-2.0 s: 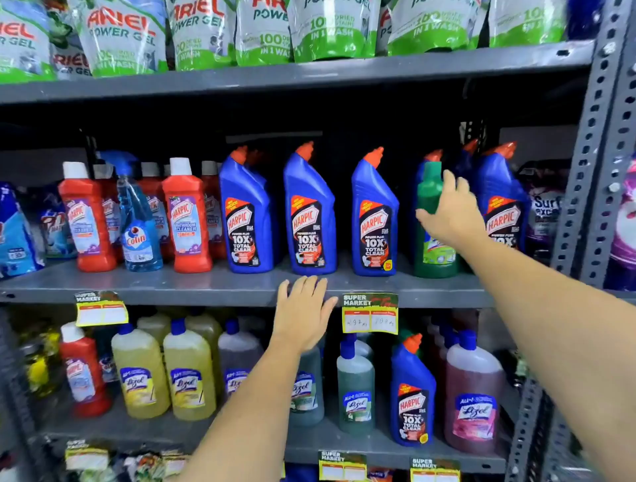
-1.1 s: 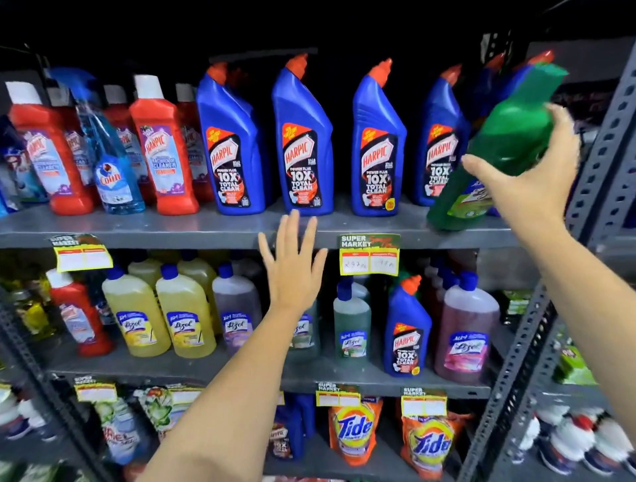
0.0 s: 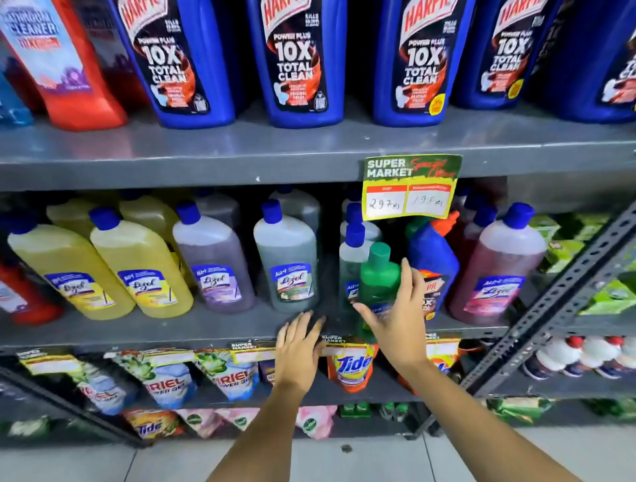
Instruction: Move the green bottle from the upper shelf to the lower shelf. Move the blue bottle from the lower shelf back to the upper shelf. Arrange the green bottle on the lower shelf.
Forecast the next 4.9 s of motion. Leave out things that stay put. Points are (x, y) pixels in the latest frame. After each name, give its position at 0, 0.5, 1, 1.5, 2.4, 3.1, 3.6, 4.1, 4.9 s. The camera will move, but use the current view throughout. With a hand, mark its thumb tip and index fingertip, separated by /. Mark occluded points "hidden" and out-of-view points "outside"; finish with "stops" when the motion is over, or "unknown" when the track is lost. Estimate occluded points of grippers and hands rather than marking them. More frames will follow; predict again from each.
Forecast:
blue Harpic toilet cleaner bottle: (433, 266) (433, 266) (433, 274) (563, 270) outside outside outside outside (550, 18)
left hand: (320, 342)/(321, 319) (321, 336)/(321, 315) (320, 339)/(319, 308) (348, 145)/(348, 107) (352, 150)/(345, 139) (355, 147)/(347, 137) (352, 150)/(346, 134) (351, 150)/(347, 134) (329, 338)/(329, 313)
right hand: (356, 302)/(403, 259) (425, 292)/(459, 252) (423, 292)/(448, 258) (542, 308)/(599, 244) (556, 20)/outside (466, 96)/(604, 11) (465, 97)/(580, 16) (466, 93)/(582, 18) (360, 312)/(410, 273)

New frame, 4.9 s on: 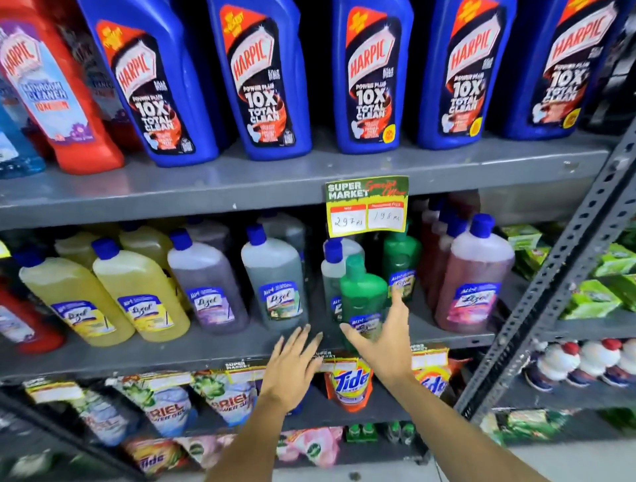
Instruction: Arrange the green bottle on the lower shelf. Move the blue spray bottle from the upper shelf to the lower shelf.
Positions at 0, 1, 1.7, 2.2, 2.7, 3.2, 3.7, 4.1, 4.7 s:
green Lizol bottle: (363, 301) (407, 288) (406, 288) (430, 292) hidden hidden hidden hidden hidden
left hand: (318, 354)/(318, 329) (308, 369)/(308, 344) (307, 365)/(307, 343) (201, 285)/(192, 253) outside outside outside outside outside
right hand: (342, 325)/(389, 286) (375, 317)/(415, 296) (379, 319)/(427, 294) (257, 239)/(260, 176) (19, 219)/(24, 148) outside outside outside outside

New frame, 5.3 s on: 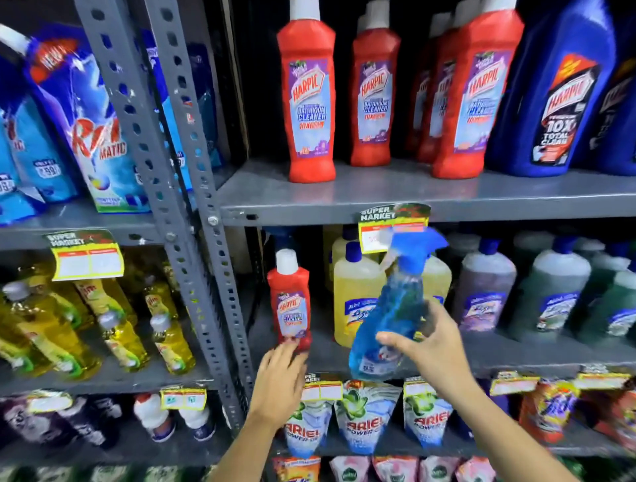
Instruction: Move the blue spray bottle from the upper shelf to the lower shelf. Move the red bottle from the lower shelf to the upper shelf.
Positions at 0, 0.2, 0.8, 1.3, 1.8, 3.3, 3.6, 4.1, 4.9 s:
blue Colin spray bottle: (392, 313) (366, 318) (353, 312) stops
red Harpic bathroom cleaner bottle: (290, 302) (290, 302) (290, 302) (291, 301) (286, 308) (386, 99) (382, 102) stops
left hand: (302, 370)/(306, 356) (300, 386)/(303, 369) (301, 383)/(304, 361) (300, 385)/(303, 361) (304, 391)/(302, 359) (340, 213)/(321, 194) stops
right hand: (375, 342)/(398, 308) (352, 337)/(372, 309) (362, 343)/(386, 322) (276, 316)/(313, 280) (281, 325)/(295, 298) (368, 175)/(389, 141) (367, 170)/(387, 149) (366, 168)/(384, 151) (353, 153)/(393, 132)

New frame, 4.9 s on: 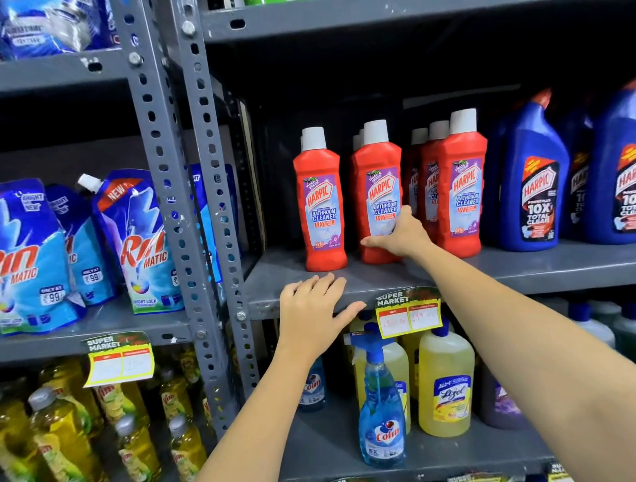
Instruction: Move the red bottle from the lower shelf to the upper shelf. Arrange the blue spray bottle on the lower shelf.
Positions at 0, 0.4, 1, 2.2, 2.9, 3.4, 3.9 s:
blue Colin spray bottle: (381, 403) (381, 403) (381, 403) (328, 392) (316, 387) (308, 391) (306, 391)
red Harpic bathroom cleaner bottle: (380, 197) (380, 197) (379, 216) stops
left hand: (359, 299)/(338, 281) (360, 298)/(338, 281) (332, 415)/(327, 380) outside/(318, 449) outside/(318, 458) outside/(317, 459) outside/(318, 459)
right hand: (362, 242)/(394, 221) (362, 242)/(394, 223) (458, 313)/(450, 319) (325, 407)/(343, 385) (314, 410)/(323, 379) (303, 411)/(312, 380) (304, 412)/(307, 380)

